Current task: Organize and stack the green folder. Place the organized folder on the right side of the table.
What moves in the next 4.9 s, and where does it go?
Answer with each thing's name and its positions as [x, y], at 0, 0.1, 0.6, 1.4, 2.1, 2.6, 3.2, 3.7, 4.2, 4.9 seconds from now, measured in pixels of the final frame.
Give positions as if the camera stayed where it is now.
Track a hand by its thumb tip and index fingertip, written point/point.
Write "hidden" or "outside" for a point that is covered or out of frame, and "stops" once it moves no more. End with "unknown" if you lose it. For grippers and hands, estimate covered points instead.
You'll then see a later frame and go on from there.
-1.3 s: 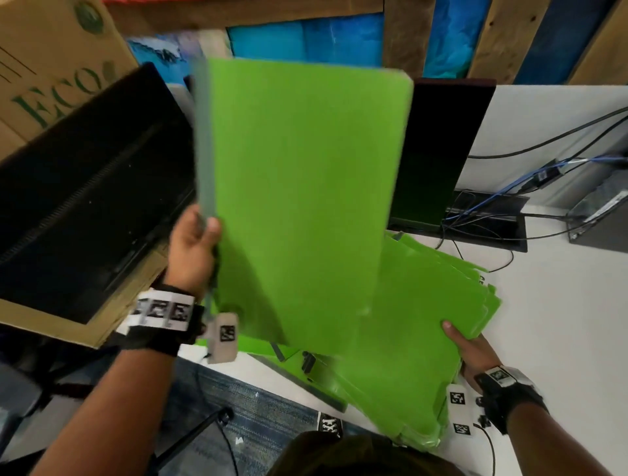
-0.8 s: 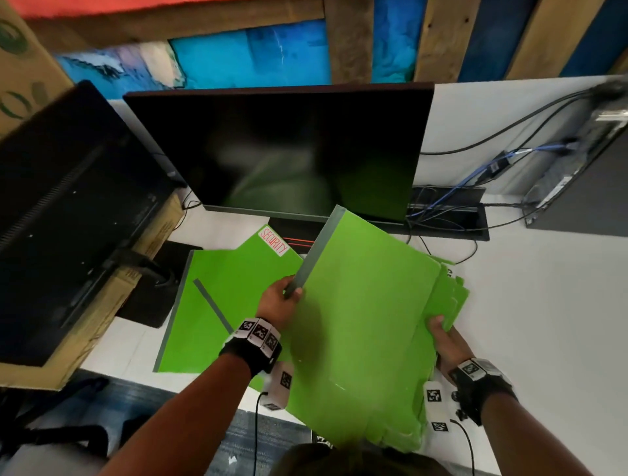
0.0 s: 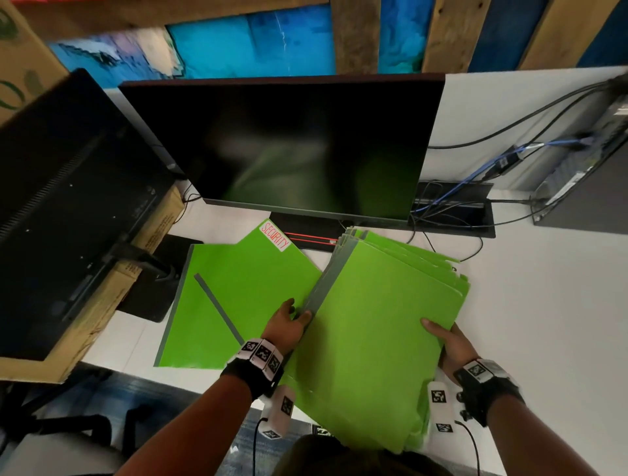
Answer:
plain green folder with grey spine: [371, 343] [370, 341] [372, 339] [372, 340] [370, 340] [375, 341] [403, 343] [398, 344] [394, 345] hidden
stack of green folders: [381, 339] [380, 336] [378, 333] [377, 335] [374, 336] [378, 336] [407, 338] [402, 340] [399, 342] [473, 340]
green folder labeled SECURITY: [257, 283] [257, 283] [262, 288] [228, 279] [228, 312] [224, 335] [249, 338] [242, 312] [215, 124] [405, 307]
green folder with grey spine: [194, 319] [194, 319] [194, 319] [194, 319] [161, 243] [162, 281] [201, 287] [221, 257] [418, 80] [472, 188]
green folder with grey spine: [297, 336] [297, 336] [297, 336] [297, 336] [297, 336] [297, 336] [297, 336] [297, 336] [231, 279] hidden
left hand: [310, 309]/[293, 298] [304, 309]/[296, 298] [251, 314]/[229, 313] [197, 297]/[186, 287] [199, 319]/[186, 315] [193, 344]/[191, 357] [222, 360]/[220, 364] [213, 339]/[207, 334] [133, 199]/[131, 191] [362, 298]/[352, 250]
right hand: [418, 318]/[423, 308] [419, 313]/[423, 306] [416, 317]/[419, 309] [417, 321]/[421, 311] [414, 323]/[420, 308] [417, 320]/[421, 310] [446, 323]/[449, 313] [444, 323]/[445, 311] [445, 322]/[445, 310] [472, 313]/[453, 322]

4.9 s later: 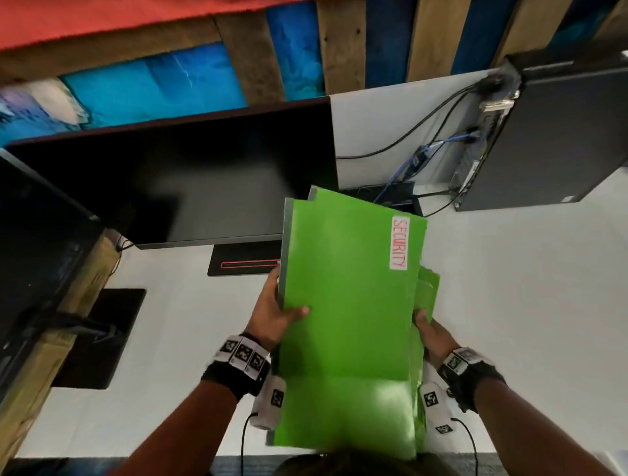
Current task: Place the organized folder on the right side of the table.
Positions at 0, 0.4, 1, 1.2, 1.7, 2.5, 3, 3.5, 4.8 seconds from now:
stack of green folders: [422, 329] [360, 344] [352, 342] [357, 347] [364, 279] [333, 311] [335, 313] [337, 306] [330, 303]
green folder labeled SECURITY: [348, 314] [357, 350] [350, 350] [355, 354] [355, 308] [323, 338] [326, 340] [331, 335] [325, 328]
left hand: [309, 313]/[293, 268] [313, 346]/[287, 298] [313, 282]/[302, 276] [322, 286]/[311, 286] [285, 300]/[273, 255] [234, 269]/[225, 222] [243, 243]/[248, 218] [259, 245]/[262, 224] [224, 231]/[263, 234]
right hand: [414, 304]/[403, 315] [432, 298]/[401, 309] [390, 316]/[398, 297] [396, 325]/[404, 304] [414, 311]/[422, 276] [384, 326]/[400, 281] [461, 282]/[413, 254] [438, 265]/[411, 251] [450, 255]/[411, 245]

